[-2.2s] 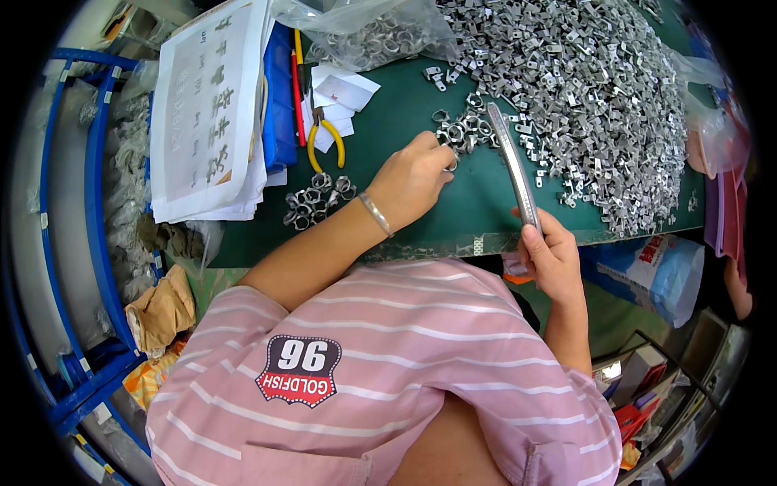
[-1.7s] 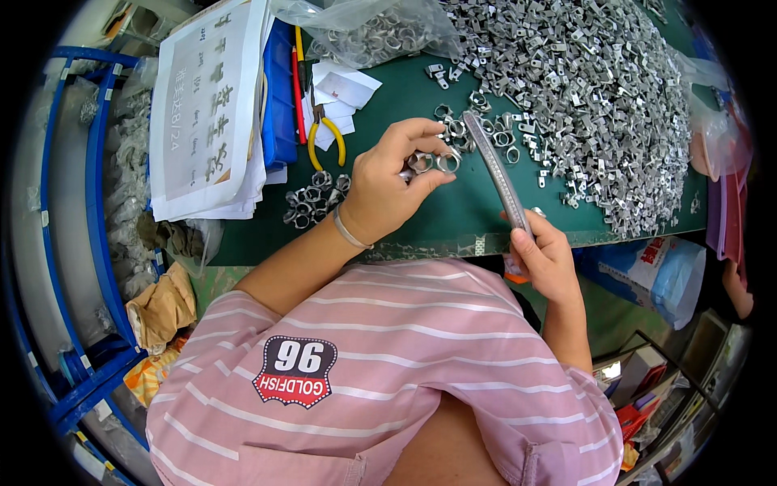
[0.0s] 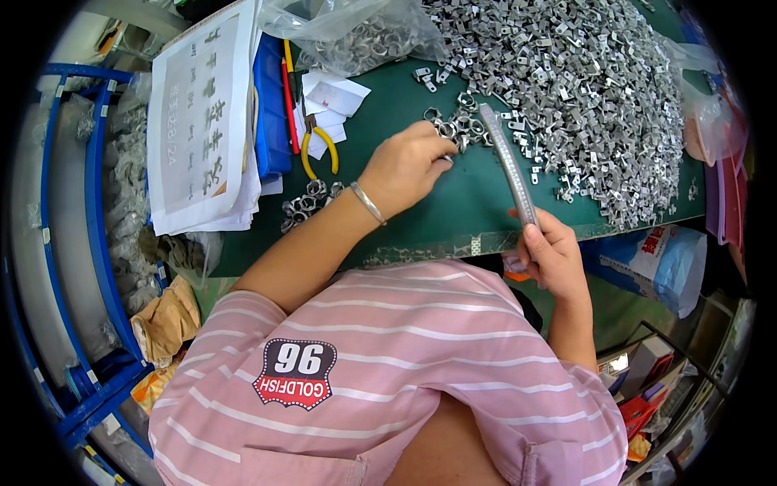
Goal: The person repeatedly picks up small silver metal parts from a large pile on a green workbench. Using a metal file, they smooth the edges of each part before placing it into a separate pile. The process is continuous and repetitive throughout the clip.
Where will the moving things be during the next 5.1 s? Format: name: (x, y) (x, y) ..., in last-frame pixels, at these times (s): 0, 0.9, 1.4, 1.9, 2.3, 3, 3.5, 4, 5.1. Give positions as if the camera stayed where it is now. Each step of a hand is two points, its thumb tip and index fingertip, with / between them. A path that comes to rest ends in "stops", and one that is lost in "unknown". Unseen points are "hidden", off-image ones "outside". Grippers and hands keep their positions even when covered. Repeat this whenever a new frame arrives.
metal ring sizing stick: (515, 179) (480, 196) (468, 205) (459, 199) (464, 207) (508, 181) (508, 178) (505, 175) (478, 191)
silver ring: (447, 157) (424, 138) (448, 181) (440, 176) (444, 183) hidden hidden hidden hidden
silver ring: hidden hidden hidden hidden hidden (437, 146) (445, 154) (442, 158) (409, 133)
handful of silver rings: hidden (386, 140) (410, 176) (401, 172) (407, 179) (403, 144) hidden hidden (382, 162)
left hand: (447, 158)/(448, 150) (423, 149)/(413, 113) (444, 201)/(445, 172) (434, 180)/(434, 163) (441, 190)/(441, 168) (427, 148)/(422, 140) (441, 161)/(442, 146) (433, 159)/(436, 151) (395, 132)/(405, 125)
right hand: (530, 224)/(512, 215) (503, 244)/(494, 227) (493, 246)/(482, 233) (488, 242)/(476, 239) (490, 244)/(478, 240) (523, 224)/(506, 220) (522, 221)/(505, 216) (521, 216)/(503, 212) (501, 236)/(488, 226)

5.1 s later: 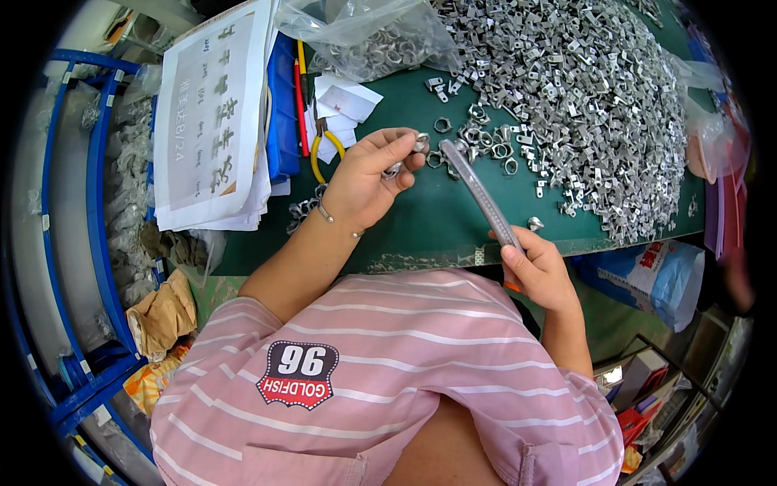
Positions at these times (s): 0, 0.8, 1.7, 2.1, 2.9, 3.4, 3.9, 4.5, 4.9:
metal ring sizing stick: (484, 202) (470, 197) (486, 205) (485, 204) (492, 203) (506, 194) (496, 198) stops
silver ring: (420, 142) (451, 155) (428, 145) (424, 146) (351, 200) hidden hidden hidden hidden
silver ring: hidden hidden hidden hidden (435, 159) (434, 154) (426, 148) stops
handful of silver rings: (392, 169) hidden (395, 153) (392, 153) hidden hidden (398, 178) (394, 151) (398, 159)
left hand: (406, 140)/(416, 133) (431, 156)/(439, 143) (431, 163)/(428, 132) (430, 164)/(429, 133) (343, 188)/(347, 167) (426, 156)/(425, 146) (419, 148)/(435, 133) (426, 155)/(425, 132) (430, 158)/(425, 132)

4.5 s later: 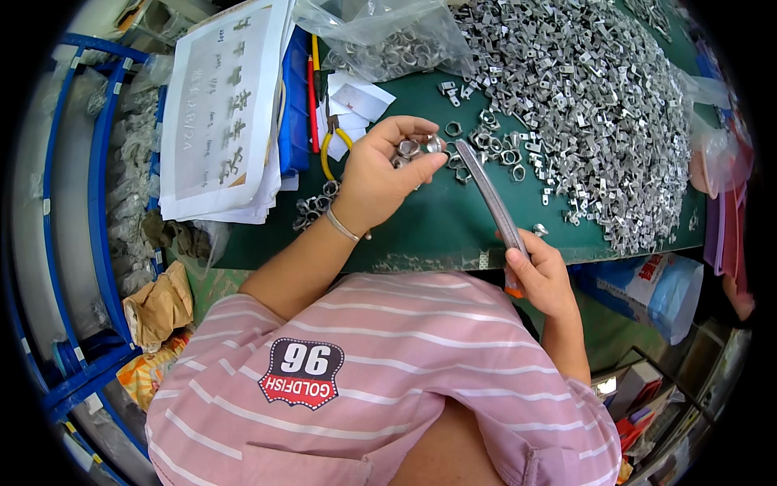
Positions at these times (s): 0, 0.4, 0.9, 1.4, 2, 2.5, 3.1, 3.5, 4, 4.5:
metal ring sizing stick: (495, 205) (497, 204) (493, 205) (488, 212) (472, 203) (476, 212) (514, 200) (501, 202) (484, 210) (477, 211)
silver ring: (435, 145) (437, 147) (440, 149) (433, 144) (460, 179) (466, 187) hidden hidden hidden hidden
silver ring: hidden hidden hidden hidden hidden hidden (447, 162) (428, 139) (434, 146) (464, 177)
handful of silver rings: (406, 152) (409, 160) (406, 159) (404, 156) (420, 178) (414, 174) (408, 168) (404, 165) (411, 166) (424, 174)
left hand: (438, 158)/(437, 135) (441, 160)/(438, 134) (446, 165)/(437, 138) (433, 150)/(437, 142) (448, 178)/(454, 173) (450, 171)/(449, 171) (453, 164)/(454, 157) (417, 131)/(424, 140) (422, 134)/(436, 132) (455, 192)/(458, 163)
right hand: (508, 252)/(499, 238) (510, 250)/(500, 238) (508, 252)/(498, 240) (503, 259)/(494, 241) (490, 250)/(478, 236) (497, 257)/(485, 245) (524, 244)/(511, 234) (514, 247)/(502, 234) (501, 255)/(496, 236) (496, 255)/(488, 238)

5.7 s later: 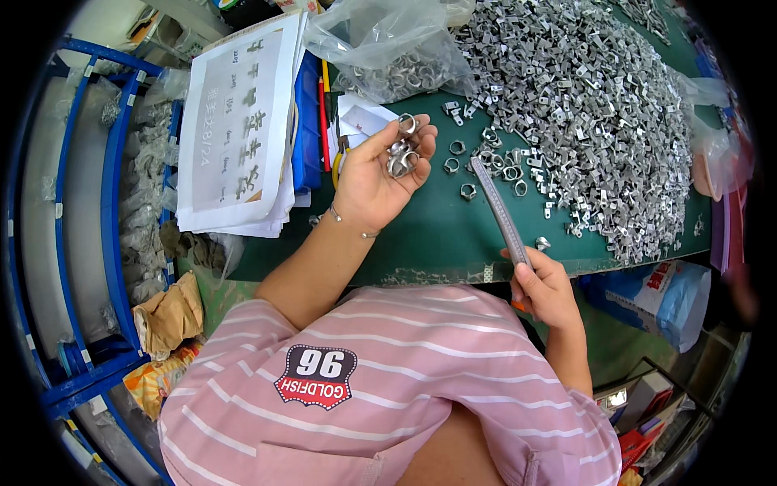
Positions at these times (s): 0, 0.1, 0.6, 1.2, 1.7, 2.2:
metal ring sizing stick: (504, 220) (504, 220) (514, 209) (523, 213) (495, 221) (483, 229)
silver ring: hidden hidden hidden (465, 167) (456, 164) (469, 205)
left hand: (388, 121)/(421, 116) (390, 118)/(421, 111) outside (458, 173)/(457, 163) (440, 164)/(454, 156) (455, 202)/(461, 195)
right hand: (519, 264)/(504, 254) (520, 263)/(506, 253) (528, 258)/(512, 249) (530, 259)/(515, 250) (511, 270)/(502, 255) (502, 274)/(494, 260)

